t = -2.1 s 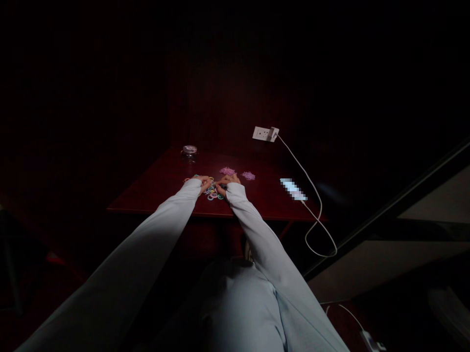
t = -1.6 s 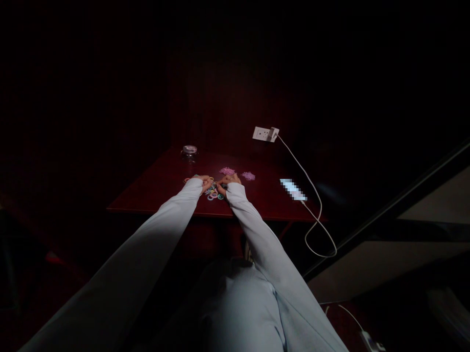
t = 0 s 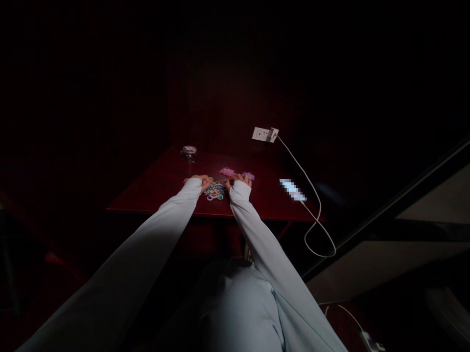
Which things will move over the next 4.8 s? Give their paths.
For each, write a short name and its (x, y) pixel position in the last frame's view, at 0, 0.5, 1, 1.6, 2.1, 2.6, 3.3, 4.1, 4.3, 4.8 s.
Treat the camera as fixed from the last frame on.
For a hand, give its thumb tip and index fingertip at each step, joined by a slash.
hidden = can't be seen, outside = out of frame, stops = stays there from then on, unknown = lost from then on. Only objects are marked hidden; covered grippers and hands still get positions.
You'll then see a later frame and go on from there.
right hand: (227, 180)/(227, 182) (229, 180)/(230, 181) (218, 184)/(217, 185) (218, 184)/(215, 181) (216, 185)/(214, 182) (216, 185)/(215, 183) (217, 185)/(216, 184) (224, 183)/(223, 183) (219, 185)/(218, 184) (238, 180)/(237, 181)

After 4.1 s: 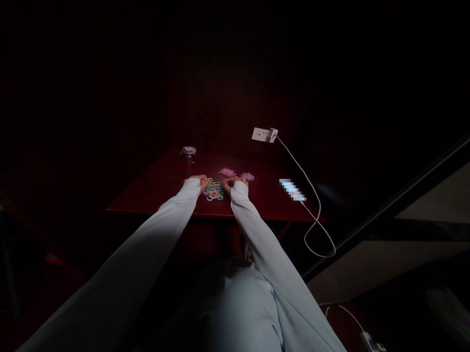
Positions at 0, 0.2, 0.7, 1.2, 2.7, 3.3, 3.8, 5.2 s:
right hand: (224, 183)/(223, 184) (219, 185)/(217, 184) (238, 180)/(237, 182) (235, 182)/(234, 181) (217, 186)/(216, 184) stops

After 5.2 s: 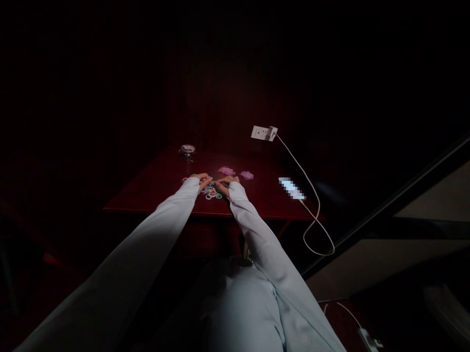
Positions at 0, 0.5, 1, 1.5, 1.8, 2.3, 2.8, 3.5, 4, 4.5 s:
small yellow hair tie: hidden hidden hidden hidden (215, 183) (216, 183) (220, 182) (224, 181) hidden hidden
left hand: (213, 179)/(208, 184) (212, 179)/(208, 183) (213, 180)/(209, 184) (212, 181)/(209, 184) (212, 182)/(209, 184) (212, 182)/(209, 185) (208, 181)/(206, 183) (204, 176)/(201, 180) (212, 182)/(209, 185) (215, 178)/(209, 184)
right hand: (215, 182)/(214, 184) (215, 183)/(214, 182) (215, 183)/(215, 183) (216, 184)/(215, 185) (216, 184)/(216, 186) (218, 185)/(217, 185) (220, 184)/(219, 184) (225, 184)/(225, 184) (218, 184)/(217, 185) (236, 179)/(235, 181)

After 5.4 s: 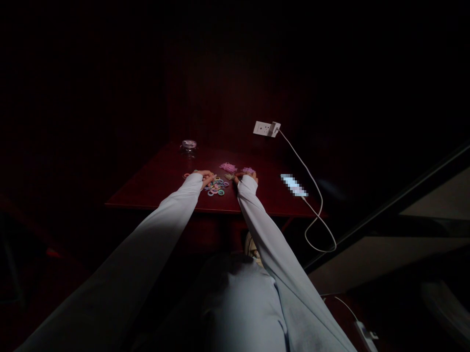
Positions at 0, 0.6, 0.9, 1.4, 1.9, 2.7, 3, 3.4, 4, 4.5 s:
right hand: (233, 176)/(234, 177) (214, 182)/(216, 180) (215, 181)/(216, 180) (217, 179)/(216, 180) (219, 176)/(218, 179) stops

